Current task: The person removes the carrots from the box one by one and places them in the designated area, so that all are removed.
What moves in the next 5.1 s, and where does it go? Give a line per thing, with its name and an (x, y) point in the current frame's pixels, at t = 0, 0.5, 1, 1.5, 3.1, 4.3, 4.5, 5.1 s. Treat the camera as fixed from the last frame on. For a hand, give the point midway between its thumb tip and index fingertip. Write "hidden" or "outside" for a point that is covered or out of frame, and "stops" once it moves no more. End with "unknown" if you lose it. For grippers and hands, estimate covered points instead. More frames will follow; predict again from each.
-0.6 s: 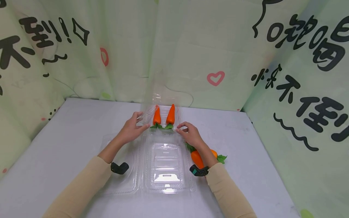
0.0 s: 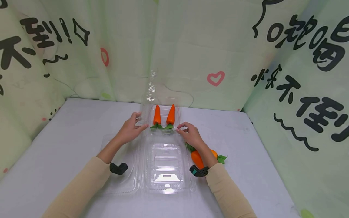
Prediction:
clear hinged lid of the small plastic box: (148, 101) (145, 100) (141, 100) (138, 101) (132, 103) (130, 105) (129, 106) (128, 109)
left hand: (153, 119) (152, 119) (150, 120) (149, 120) (146, 118) (138, 116) (136, 116) (131, 115)

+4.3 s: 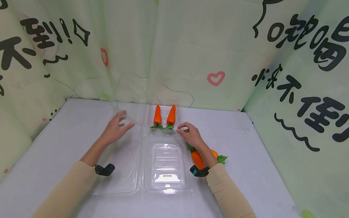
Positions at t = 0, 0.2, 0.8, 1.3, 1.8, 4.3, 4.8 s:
clear hinged lid of the small plastic box: (130, 105) (129, 106) (128, 109) (127, 111) (126, 114) (126, 117) (126, 117)
left hand: (138, 117) (136, 116) (131, 116) (128, 114) (123, 114) (131, 118) (138, 118)

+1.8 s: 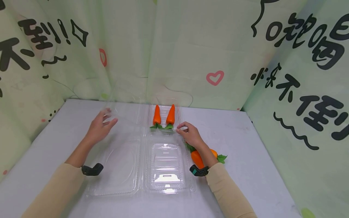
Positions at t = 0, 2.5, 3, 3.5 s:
left hand: (122, 115) (130, 118) (137, 118) (142, 118)

